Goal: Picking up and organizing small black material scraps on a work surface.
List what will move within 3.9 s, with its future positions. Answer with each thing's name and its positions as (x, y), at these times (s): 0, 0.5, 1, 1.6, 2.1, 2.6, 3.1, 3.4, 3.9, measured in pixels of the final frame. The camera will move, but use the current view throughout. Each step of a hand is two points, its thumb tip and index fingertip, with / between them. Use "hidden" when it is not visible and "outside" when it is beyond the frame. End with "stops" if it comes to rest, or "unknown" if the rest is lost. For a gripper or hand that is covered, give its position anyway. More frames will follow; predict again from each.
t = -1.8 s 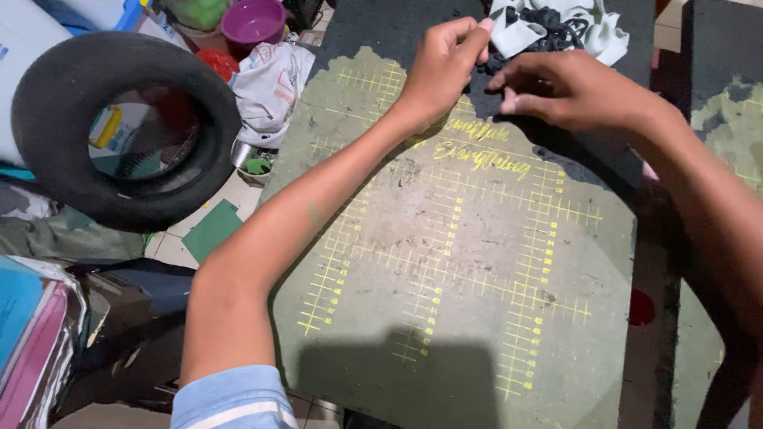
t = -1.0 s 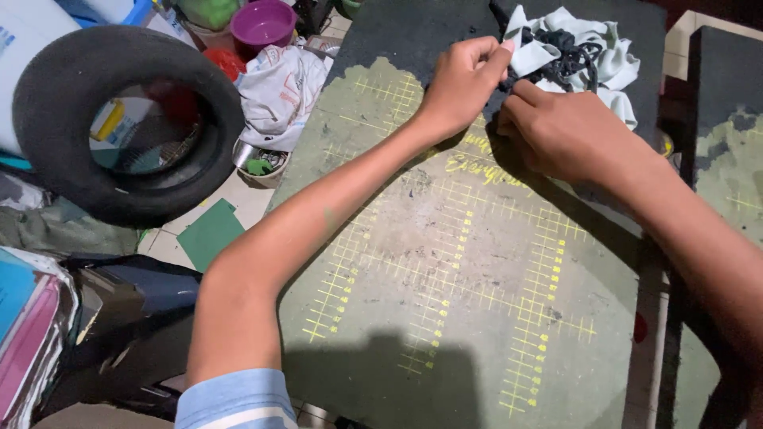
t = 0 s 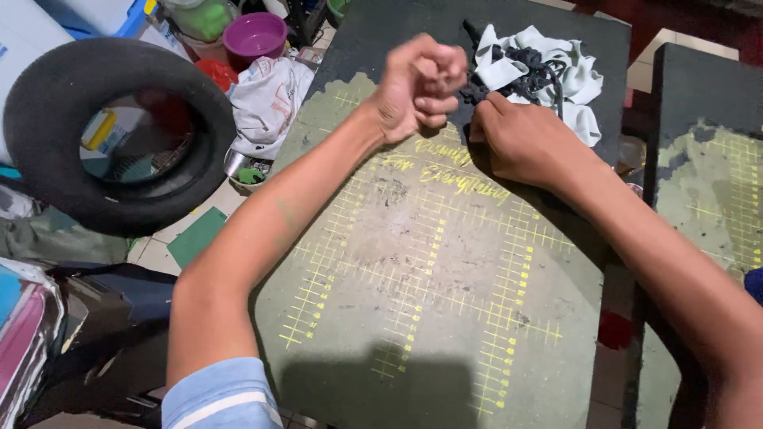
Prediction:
small black material scrap: hidden (498, 105) (539, 59) (542, 61) (546, 61) (544, 63) (547, 62) stops
left hand: (460, 64)/(446, 83) (474, 141)/(476, 134) (481, 143)/(467, 144) (474, 135)/(480, 126) (500, 110)/(484, 133) (486, 148)/(469, 139) (467, 125)/(490, 125) (464, 125)/(510, 88) (511, 111)/(487, 102)
right hand: (487, 144)/(488, 131) (502, 96)/(503, 107) (550, 63)/(541, 68) (552, 62)/(547, 67) (550, 61)/(547, 68) (548, 64)/(546, 67) (550, 65)/(555, 73) (557, 62)/(554, 62) (559, 58)/(554, 60)

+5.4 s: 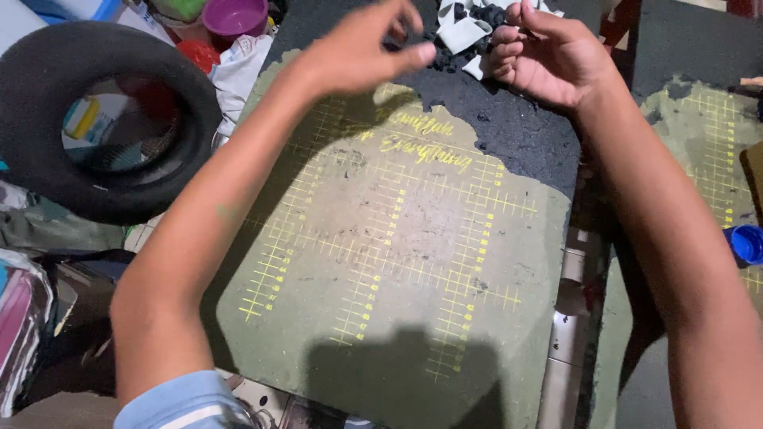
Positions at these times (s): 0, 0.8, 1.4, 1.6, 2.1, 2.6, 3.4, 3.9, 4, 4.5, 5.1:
small black material scrap: (509, 15) (507, 11) (506, 8) hidden hidden hidden hidden (455, 45) (438, 38) (442, 33) (447, 28)
left hand: (432, 49)/(423, 33) (416, 86)/(424, 87) (438, 93)/(415, 89) (461, 114)/(414, 98) (446, 119)/(434, 102) (450, 95)/(437, 74) (447, 23)/(429, 17) (427, 1)/(412, 14) outside/(410, 7) outside/(410, 2) (444, 9)/(425, 2)
right hand: (521, 10)/(520, 14) (516, 8)/(509, 10) (519, 2)/(505, 10) (519, 4)/(503, 7) (520, 8)/(496, 9) (523, 9)/(501, 18) (509, 13)/(502, 26) (458, 46)/(456, 59) (440, 39)/(436, 62) (434, 64)/(408, 60) (449, 34)/(460, 43)

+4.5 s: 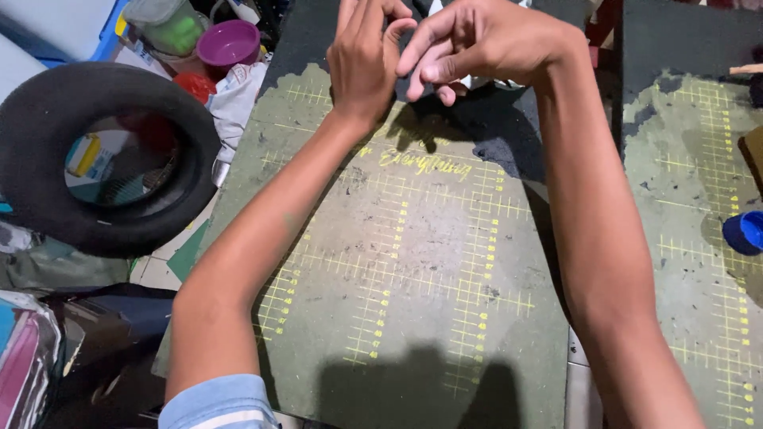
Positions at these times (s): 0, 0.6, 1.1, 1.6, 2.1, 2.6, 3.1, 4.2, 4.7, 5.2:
left hand: (401, 12)/(397, 22) (431, 26)/(412, 21) (465, 65)/(445, 38) (435, 44)/(435, 50) (448, 39)/(427, 42) (464, 61)/(430, 53) (460, 76)/(440, 47) (444, 48)/(439, 42) (428, 40)/(438, 31) (454, 68)/(413, 63)
right hand: (426, 79)/(400, 77) (438, 49)/(449, 57) (447, 58)/(443, 55) (446, 63)/(441, 63) (448, 59)/(434, 53) (452, 60)/(452, 64) (439, 59)/(438, 57) (437, 46)/(438, 47) (440, 44)/(437, 43) (435, 65)/(430, 52)

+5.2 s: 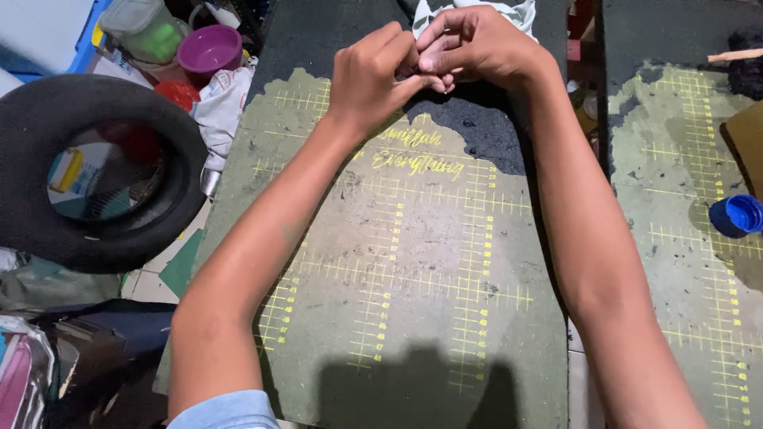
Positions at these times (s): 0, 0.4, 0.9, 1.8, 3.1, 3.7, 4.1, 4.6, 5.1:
small black material scrap: (418, 66) (416, 71) (416, 70) (428, 52) hidden hidden hidden hidden hidden
left hand: (443, 69)/(401, 66) (451, 77)/(401, 73) (453, 76)/(414, 63) (440, 56)/(417, 54) (426, 160)/(414, 84) (418, 186)/(416, 124) (414, 175)/(412, 120) (410, 169)/(407, 123) (403, 154)/(380, 101)
right hand: (423, 67)/(417, 54) (416, 78)/(420, 75) (415, 81)/(425, 93) (428, 60)/(427, 70) (422, 63)/(429, 56) (411, 52)/(437, 50) (411, 37)/(449, 47) (406, 81)/(432, 78) (449, 122)/(429, 101)

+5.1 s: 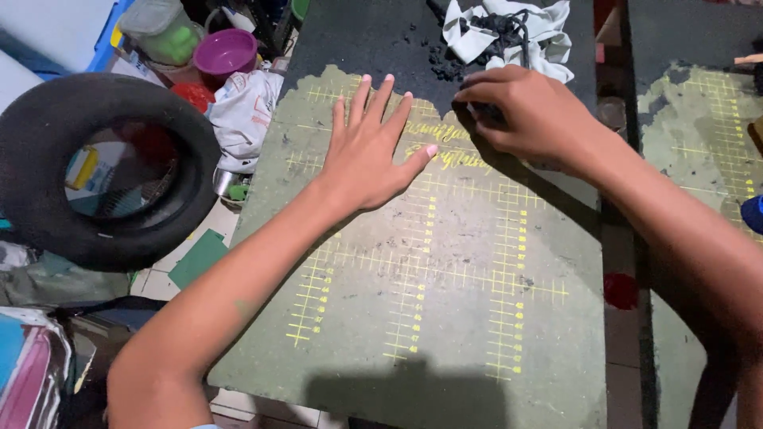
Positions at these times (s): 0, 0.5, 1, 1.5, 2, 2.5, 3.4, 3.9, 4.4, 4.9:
right hand: (477, 118)/(457, 97) (451, 115)/(449, 107) (473, 104)/(467, 110) (454, 107)/(458, 102) (449, 108)/(458, 99) (457, 111)/(445, 106) (463, 92)/(447, 97) (452, 103)/(447, 107) (457, 97)/(448, 96) (455, 115)/(444, 107)

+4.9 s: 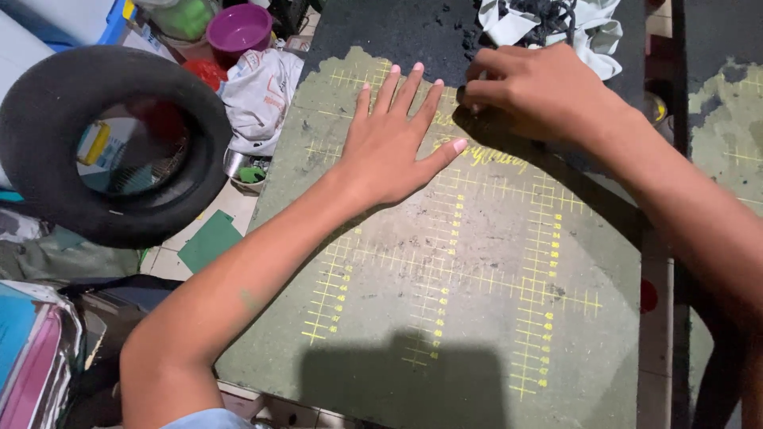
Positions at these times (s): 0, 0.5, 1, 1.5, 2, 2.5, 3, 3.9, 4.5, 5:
right hand: (487, 107)/(475, 97) (486, 91)/(479, 86) (485, 105)/(479, 100) (473, 101)/(491, 92) (485, 105)/(471, 103) (476, 99)/(489, 95) (470, 101)/(488, 92) (476, 110)/(476, 98) (477, 101)/(484, 91) (472, 105)/(472, 94)

